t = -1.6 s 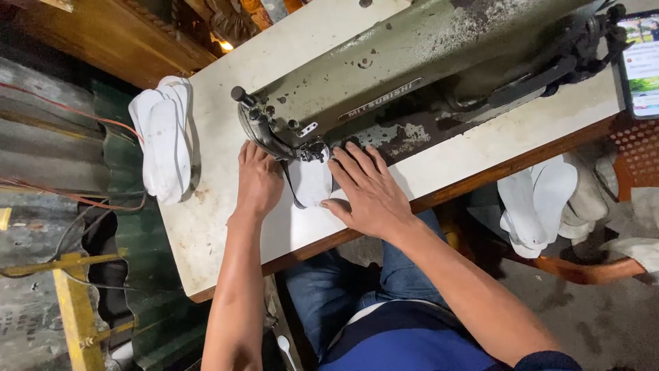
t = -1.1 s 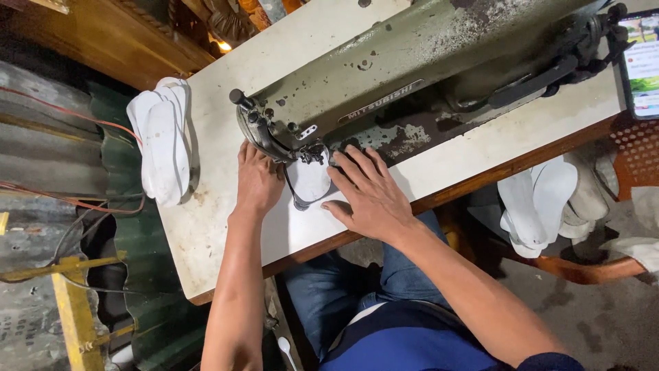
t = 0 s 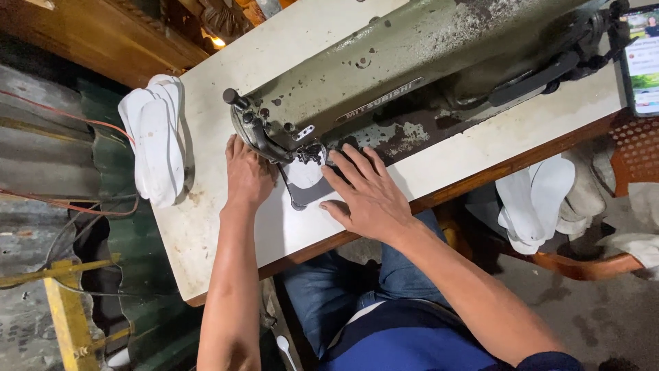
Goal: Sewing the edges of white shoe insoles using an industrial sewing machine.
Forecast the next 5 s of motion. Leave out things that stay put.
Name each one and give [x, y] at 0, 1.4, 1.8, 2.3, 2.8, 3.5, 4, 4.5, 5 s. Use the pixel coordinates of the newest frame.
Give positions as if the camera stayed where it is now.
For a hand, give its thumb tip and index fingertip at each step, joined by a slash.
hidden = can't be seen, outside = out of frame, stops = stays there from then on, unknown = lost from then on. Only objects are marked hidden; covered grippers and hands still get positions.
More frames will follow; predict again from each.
white shoe insole: [299, 165] [262, 144] [262, 173] [279, 198] [303, 212] [306, 209] [309, 205] [307, 198] [307, 192]
left hand: [264, 167]/[264, 136] [259, 158]/[258, 143] [263, 178]/[250, 163] [289, 239]/[272, 220] [337, 280]/[317, 256] [326, 268]/[314, 248] [331, 257]/[321, 240] [332, 247]/[317, 227] [330, 237]/[317, 220]
right hand: [322, 204]/[323, 171] [326, 203]/[322, 164] [326, 203]/[323, 165] [332, 199]/[327, 164] [335, 197]/[323, 170] stops

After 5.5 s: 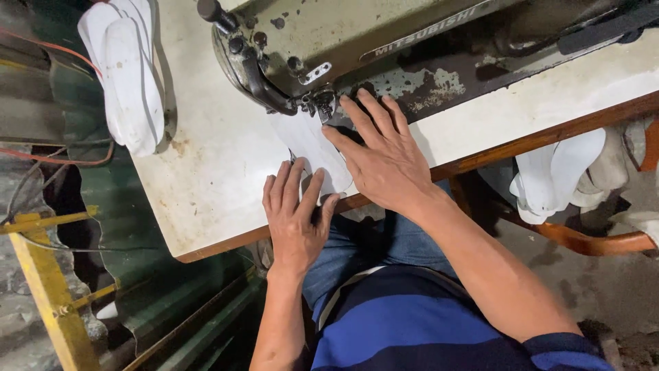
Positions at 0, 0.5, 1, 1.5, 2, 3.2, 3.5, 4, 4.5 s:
white shoe insole: [310, 142] [309, 135] [309, 134] [313, 132] [309, 129] [299, 122] [299, 120] [294, 118] [258, 103]
left hand: [335, 195]/[323, 172] [336, 186]/[323, 166] [338, 175]/[315, 151] [326, 167]/[306, 141] [313, 157]/[297, 129] [267, 116]/[269, 86] [268, 113]/[263, 83] [269, 112]/[263, 90] [284, 131]/[256, 102]
right hand: [344, 152]/[325, 129] [350, 152]/[328, 128] [351, 148]/[329, 129] [359, 152]/[340, 135] [351, 156]/[334, 137] [343, 152]/[327, 128] stops

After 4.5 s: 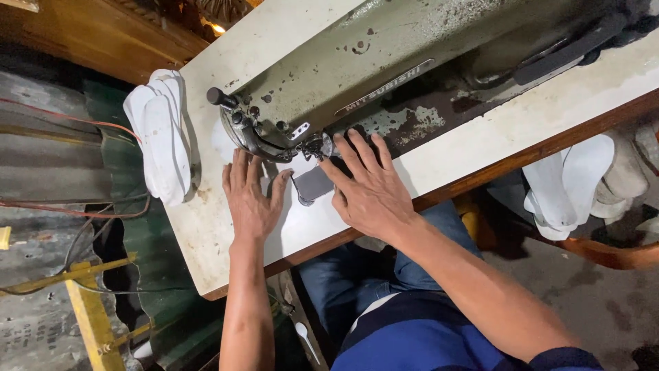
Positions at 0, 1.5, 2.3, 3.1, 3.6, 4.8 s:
white shoe insole: [263, 153] [310, 205] [319, 205] [317, 196] [319, 188] [314, 180]
left hand: [287, 173]/[262, 151] [335, 250]/[312, 225] [343, 259]/[325, 234] [341, 250]/[325, 225] [338, 244]/[324, 218] [331, 228]/[317, 202]

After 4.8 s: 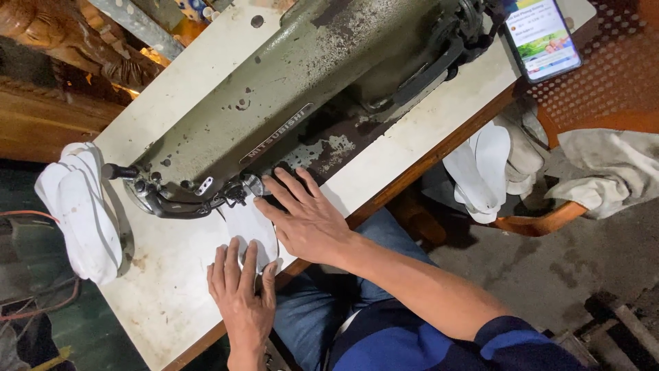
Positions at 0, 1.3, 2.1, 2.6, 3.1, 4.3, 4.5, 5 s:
white shoe insole: [247, 225] [237, 216] [235, 213] [247, 201] [240, 207] [195, 228] [199, 228] [177, 220]
left hand: [274, 266]/[255, 245] [256, 248]/[229, 233] [244, 238]/[213, 227] unknown
right hand: [276, 230]/[257, 200] [281, 219]/[261, 193] [282, 222]/[267, 194] [284, 211]/[270, 188] [283, 213]/[272, 188] [479, 190]/[497, 176] [474, 195]/[496, 179] [497, 187]/[502, 184]

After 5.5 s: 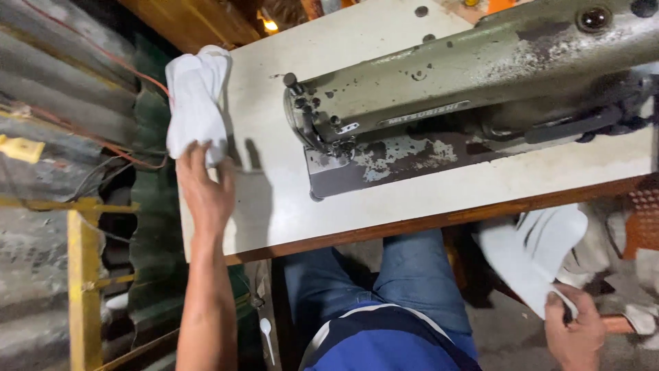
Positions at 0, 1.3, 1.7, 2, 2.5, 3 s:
white shoe insole: [523, 270] [334, 216] [345, 216] [343, 216] [341, 214] [336, 213]
left hand: [220, 159]/[209, 142] [337, 220]/[328, 191] [343, 219]/[336, 190] [342, 217]/[334, 188] [341, 215]/[333, 185] [338, 211]/[332, 179]
right hand: [554, 297]/[558, 289] [382, 256]/[381, 230] outside unknown

